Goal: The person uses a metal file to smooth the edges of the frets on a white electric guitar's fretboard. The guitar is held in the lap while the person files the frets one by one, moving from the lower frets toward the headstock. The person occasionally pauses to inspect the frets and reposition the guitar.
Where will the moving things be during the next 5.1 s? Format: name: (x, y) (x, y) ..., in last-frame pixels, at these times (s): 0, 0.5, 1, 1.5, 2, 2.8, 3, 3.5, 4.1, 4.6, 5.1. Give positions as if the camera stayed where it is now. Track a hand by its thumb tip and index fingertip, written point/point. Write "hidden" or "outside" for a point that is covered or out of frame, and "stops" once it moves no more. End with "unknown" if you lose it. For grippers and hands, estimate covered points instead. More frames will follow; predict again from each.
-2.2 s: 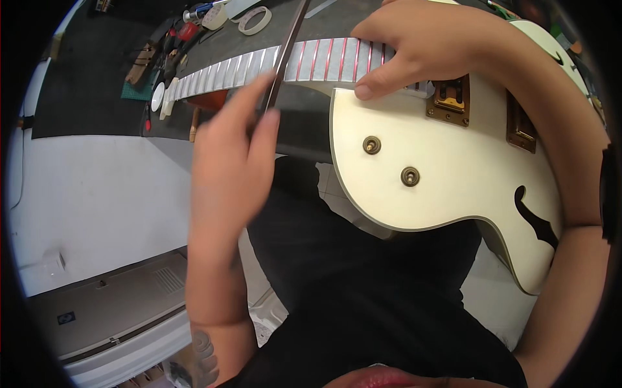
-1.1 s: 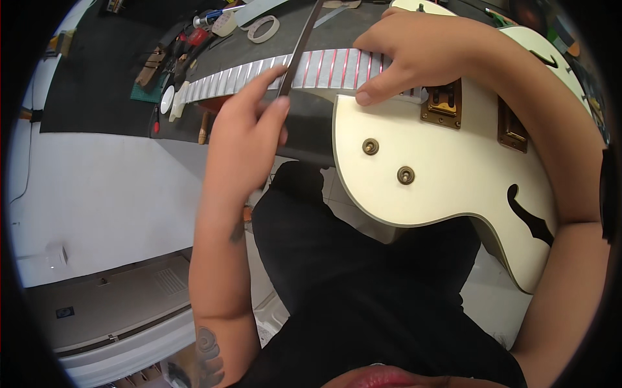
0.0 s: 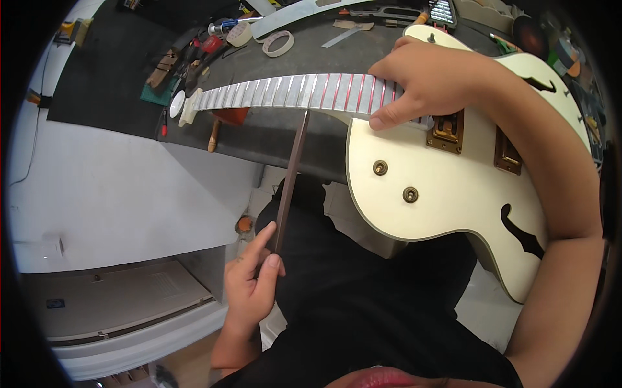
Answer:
long metal file: (292, 177) (293, 155) (300, 151) (309, 131) (309, 123) (305, 120) (307, 90) (306, 83) (303, 117) (312, 96) (321, 78)
left hand: (275, 257)/(271, 224) (273, 231)/(274, 195) (285, 220)/(284, 177) (294, 206)/(294, 166) (295, 191)/(294, 151) (288, 190)/(285, 145) (299, 148)/(297, 107) (296, 144)/(296, 109) (290, 183)/(288, 138) (300, 155)/(297, 117) (311, 142)/(312, 108)
right hand: (379, 121)/(390, 94) (385, 124)/(386, 81) stops

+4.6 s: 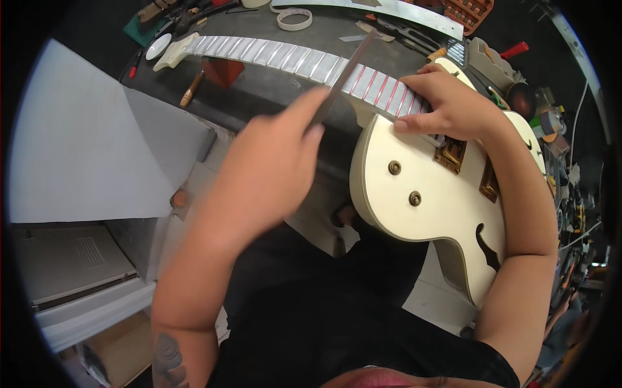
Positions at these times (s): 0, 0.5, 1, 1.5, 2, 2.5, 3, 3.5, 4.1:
long metal file: (341, 81) (354, 69) (301, 144) (310, 123) (335, 94) (342, 80) (345, 65) (348, 60) (337, 86)
left hand: (308, 135)/(314, 96) (323, 126)/(329, 93) (266, 219)/(272, 175) (277, 195)/(283, 152) (303, 149)/(311, 111) (308, 140)/(320, 98) (315, 121)/(327, 79) (317, 119)/(325, 80) (304, 144)/(317, 97)

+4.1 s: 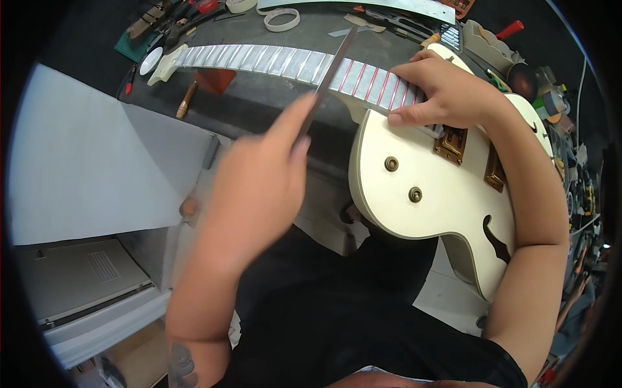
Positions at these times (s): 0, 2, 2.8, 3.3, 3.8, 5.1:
long metal file: (326, 84) (297, 158) (346, 56) (345, 59) (342, 64) (315, 128)
left hand: (298, 147)/(306, 98) (276, 253)/(273, 203) (315, 109)/(319, 75) (312, 117)/(312, 86) (311, 117)/(312, 85) (290, 203)/(292, 156)
right hand: (392, 123)/(393, 81) (389, 119)/(390, 84) (383, 116)/(389, 91) (381, 115)/(388, 91) (381, 116)/(390, 92) (386, 117)/(395, 98)

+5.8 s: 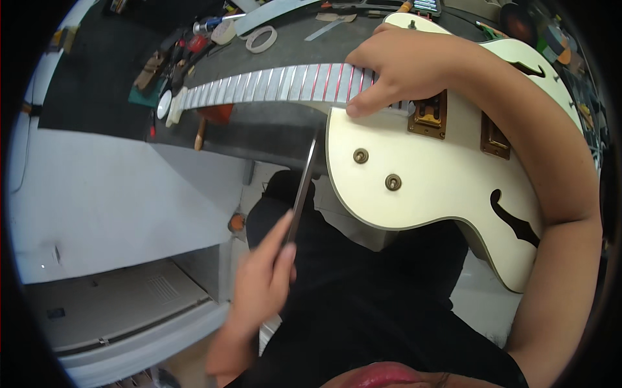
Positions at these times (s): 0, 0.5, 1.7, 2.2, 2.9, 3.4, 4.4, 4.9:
long metal file: (303, 190) (277, 176) (291, 140) (296, 131) (294, 138) (289, 153) (286, 155) (304, 68)
left hand: (288, 236)/(288, 200) (268, 261)/(264, 225) (281, 205)/(277, 165) (284, 201)/(280, 160) (279, 213)/(277, 171) (275, 219)/(273, 177) (271, 232)/(269, 192) (290, 133)/(290, 99)

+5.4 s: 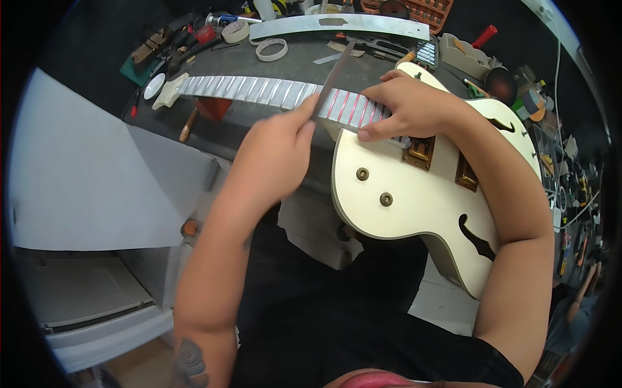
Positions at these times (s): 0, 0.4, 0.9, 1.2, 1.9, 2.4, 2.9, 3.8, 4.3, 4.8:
long metal file: (330, 81) (296, 159) (275, 168) (283, 162) (278, 146) (272, 138) (287, 168) (271, 161) (280, 144) (279, 143)
left hand: (303, 140)/(308, 109) (266, 234)/(272, 192) (253, 240)/(255, 202) (263, 230)/(269, 187) (259, 195)/(261, 156) (249, 211)/(251, 172) (268, 236)/(270, 195) (254, 227)/(257, 188) (264, 213)/(265, 174) (264, 210)/(262, 171)
right hand: (362, 136)/(367, 107) (363, 138)/(369, 107) (360, 144)/(368, 117) (347, 146)/(360, 117) (337, 141)/(348, 114) (360, 140)/(363, 107) (366, 138)/(368, 104) (347, 141)/(356, 113) (333, 141)/(343, 109) (335, 142)/(344, 107)

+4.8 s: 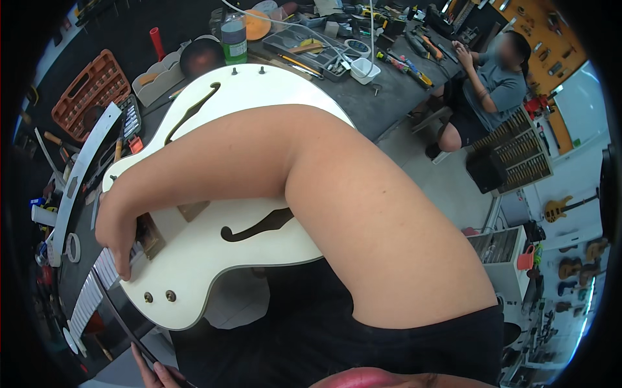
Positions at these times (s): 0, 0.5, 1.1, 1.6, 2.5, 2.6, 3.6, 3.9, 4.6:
long metal file: (121, 321) (121, 320) (134, 323) (132, 320) (109, 298) (129, 319) (116, 301) (98, 285) (99, 280)
left hand: (161, 362)/(137, 342) (161, 362)/(138, 342) (176, 371)/(150, 351) (163, 356)/(140, 338) (140, 332)/(119, 312) (162, 355)/(135, 335) (146, 339)/(121, 317) (127, 321)/(107, 301) (129, 315)/(109, 295)
right hand: (136, 279)/(125, 241) (134, 279)/(126, 240) (128, 268)/(131, 228) (129, 260)/(132, 227) stops

